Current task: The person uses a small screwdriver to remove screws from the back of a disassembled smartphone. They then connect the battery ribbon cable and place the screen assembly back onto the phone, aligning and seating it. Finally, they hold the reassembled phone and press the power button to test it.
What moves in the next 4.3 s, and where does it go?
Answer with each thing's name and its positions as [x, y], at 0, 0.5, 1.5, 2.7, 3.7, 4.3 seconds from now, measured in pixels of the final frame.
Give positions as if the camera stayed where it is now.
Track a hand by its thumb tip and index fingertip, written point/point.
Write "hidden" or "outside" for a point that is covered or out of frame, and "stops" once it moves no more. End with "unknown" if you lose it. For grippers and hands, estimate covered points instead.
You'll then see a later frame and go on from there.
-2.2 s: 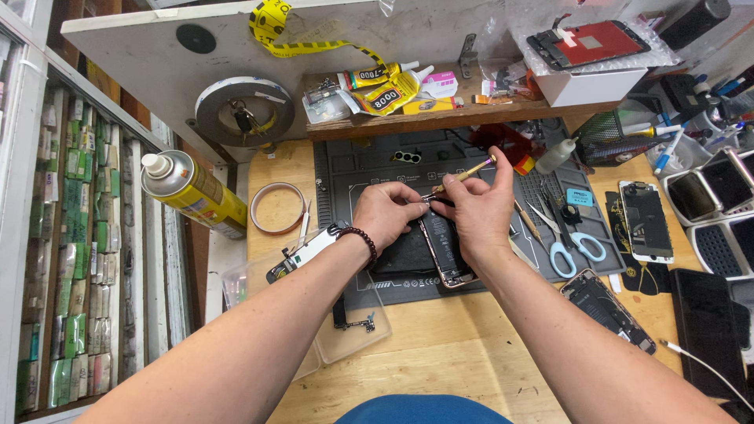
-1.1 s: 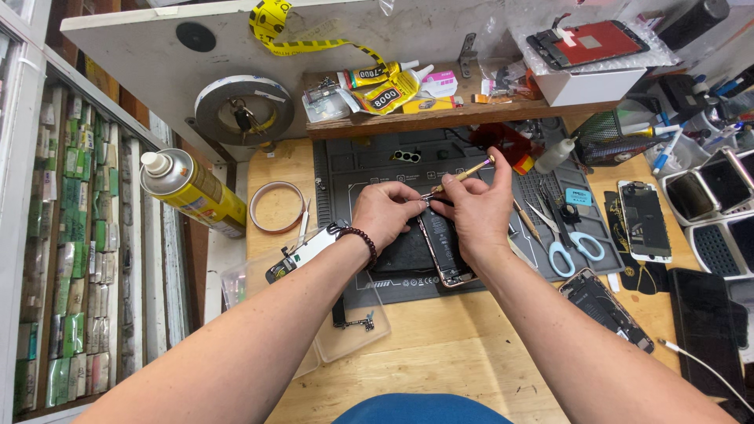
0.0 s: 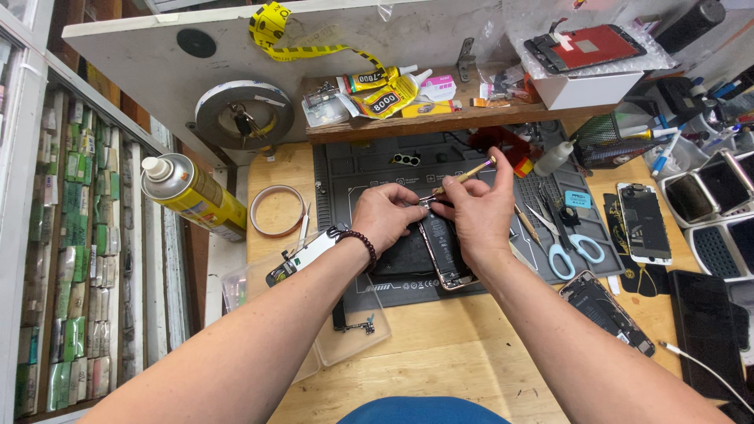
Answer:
opened rose-gold smartphone body: [447, 247] [445, 243] [445, 244] [453, 241] [454, 238] [440, 222]
small gold screwdriver: [464, 177] [464, 174] [458, 175] [441, 180] [479, 180] [496, 226]
left hand: [426, 211]/[419, 204] [422, 213]/[416, 202] [421, 209]/[413, 204] [422, 210]/[417, 203] [420, 210]/[417, 205] [401, 194]/[401, 190]
right hand: [446, 180]/[490, 149] [447, 186]/[486, 137] [442, 188]/[479, 140] [442, 181]/[443, 147] [493, 151]/[497, 137] [479, 225]/[470, 226]

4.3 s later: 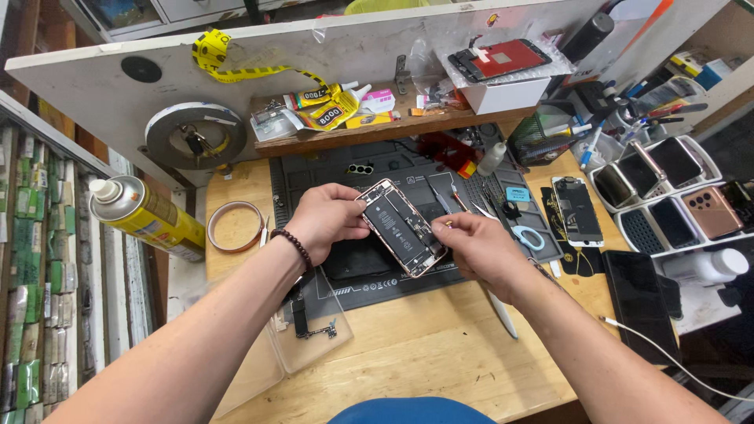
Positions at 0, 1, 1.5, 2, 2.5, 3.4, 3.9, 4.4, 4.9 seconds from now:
opened rose-gold smartphone body: [401, 227] [365, 234] [370, 221] [374, 221] stops
small gold screwdriver: [452, 226] [469, 212] [430, 210] [411, 211] [409, 212] [409, 210] [408, 208] [441, 202] [428, 200]
left hand: [363, 203]/[363, 200] [362, 231]/[365, 223] [375, 218]/[376, 205] [380, 220]/[375, 207] [385, 222]/[380, 209] [386, 225]/[381, 212] [385, 228]/[381, 212] [383, 222]/[381, 209] [382, 220]/[379, 210]
right hand: [436, 226]/[429, 229] [471, 195]/[464, 201] [414, 216]/[412, 214] [392, 218]/[396, 219] [390, 223]/[396, 225] [395, 224]/[402, 226] [392, 224]/[399, 227] [444, 178]/[432, 196] [406, 204]/[411, 199]

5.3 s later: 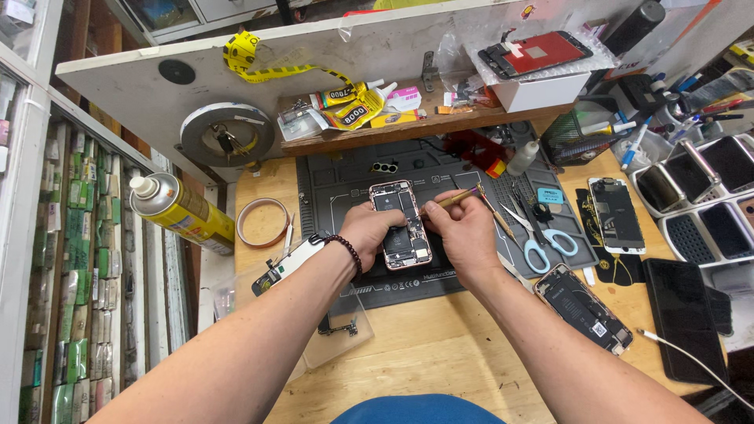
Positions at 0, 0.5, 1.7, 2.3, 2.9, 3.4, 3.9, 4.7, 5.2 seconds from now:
left hand: [406, 220]/[402, 208] [407, 219]/[403, 208] [402, 220]/[400, 211] [398, 227]/[398, 209] [399, 225]/[398, 210] [398, 225]/[398, 208] [407, 232]/[392, 203] [411, 233]/[383, 191] [411, 232]/[382, 191]

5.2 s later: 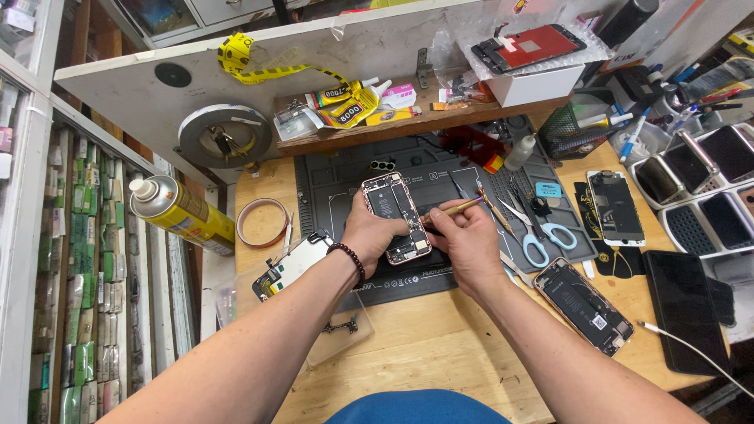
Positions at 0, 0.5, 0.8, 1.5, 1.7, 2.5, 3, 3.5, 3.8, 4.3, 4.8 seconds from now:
opened rose-gold smartphone body: [396, 218] [396, 219] [396, 219] [394, 218] [395, 219] [401, 217] [400, 218] [399, 218] [400, 218] [416, 228] [405, 237]
small gold screwdriver: [456, 210] [458, 209] [455, 209] [439, 206] [434, 208] [431, 208] [431, 206] [429, 206] [426, 204] [439, 204] [468, 187]
left hand: [410, 229]/[381, 189] [409, 229]/[385, 194] [411, 228]/[380, 188] [407, 228]/[383, 191] [410, 228]/[383, 190] [404, 220]/[392, 197] [405, 218]/[394, 199] [405, 220]/[396, 201] [405, 222]/[397, 201] [387, 211]/[380, 200] [392, 246]/[371, 215]
right hand: [435, 211]/[438, 207] [437, 210]/[439, 207] [436, 211]/[439, 208] [423, 224]/[423, 222] [414, 226]/[418, 226] [420, 228]/[422, 227] [419, 221]/[422, 225] [412, 218]/[421, 225] [415, 221]/[425, 224] [431, 220]/[435, 221] [471, 191]/[471, 182]

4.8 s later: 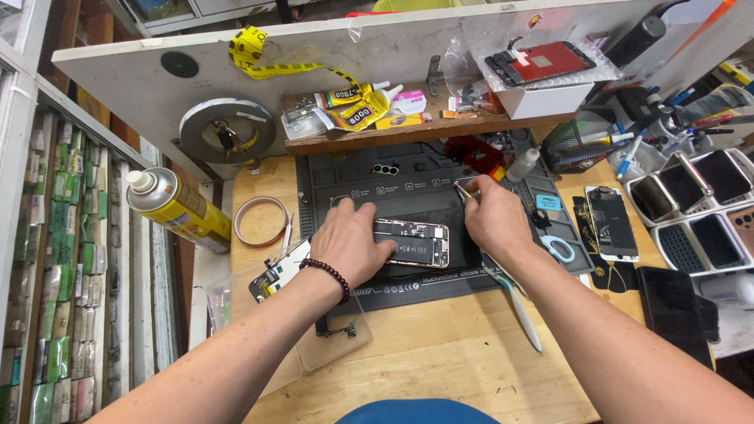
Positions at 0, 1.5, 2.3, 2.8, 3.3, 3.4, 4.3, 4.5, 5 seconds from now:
opened rose-gold smartphone body: [403, 243] [414, 237] [415, 237] [416, 238] [415, 237] [414, 237] [420, 240] [425, 224] [408, 214]
small gold screwdriver: [468, 196] [479, 214] [479, 214] [479, 214] [479, 214] [479, 214] hidden hidden hidden
left hand: [390, 250]/[369, 218] [416, 260]/[399, 227] [422, 265]/[399, 225] [418, 263]/[400, 226] [422, 264]/[400, 224] [422, 264]/[401, 222] [420, 265]/[417, 213] [423, 238]/[387, 171] [411, 219]/[408, 196]
right hand: [470, 199]/[470, 190] [428, 247]/[430, 243] [425, 261]/[425, 231] [430, 250]/[431, 245] [432, 247]/[431, 230] [431, 251]/[426, 232] [430, 236]/[423, 212] [431, 219]/[424, 213] [428, 217]/[421, 211]

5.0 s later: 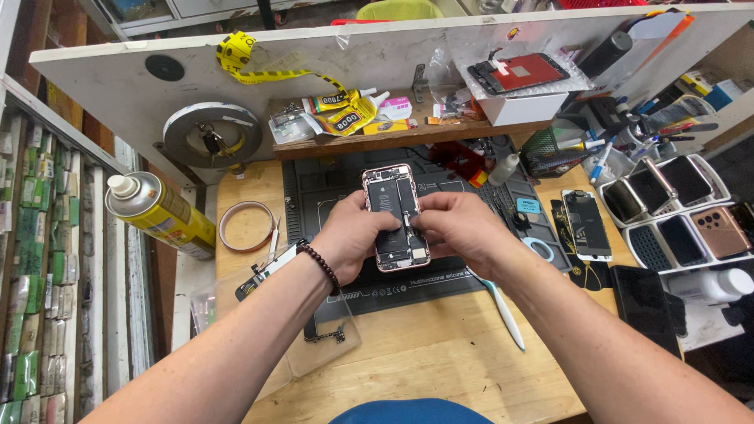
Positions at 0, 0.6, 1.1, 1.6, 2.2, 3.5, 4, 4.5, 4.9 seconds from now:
left hand: [398, 222]/[395, 200] [403, 216]/[391, 194] [407, 212]/[397, 184] [406, 214]/[398, 191] [403, 207]/[398, 187] [406, 214]/[400, 189] [409, 218]/[403, 194] [401, 213]/[397, 196] [398, 208]/[394, 195]

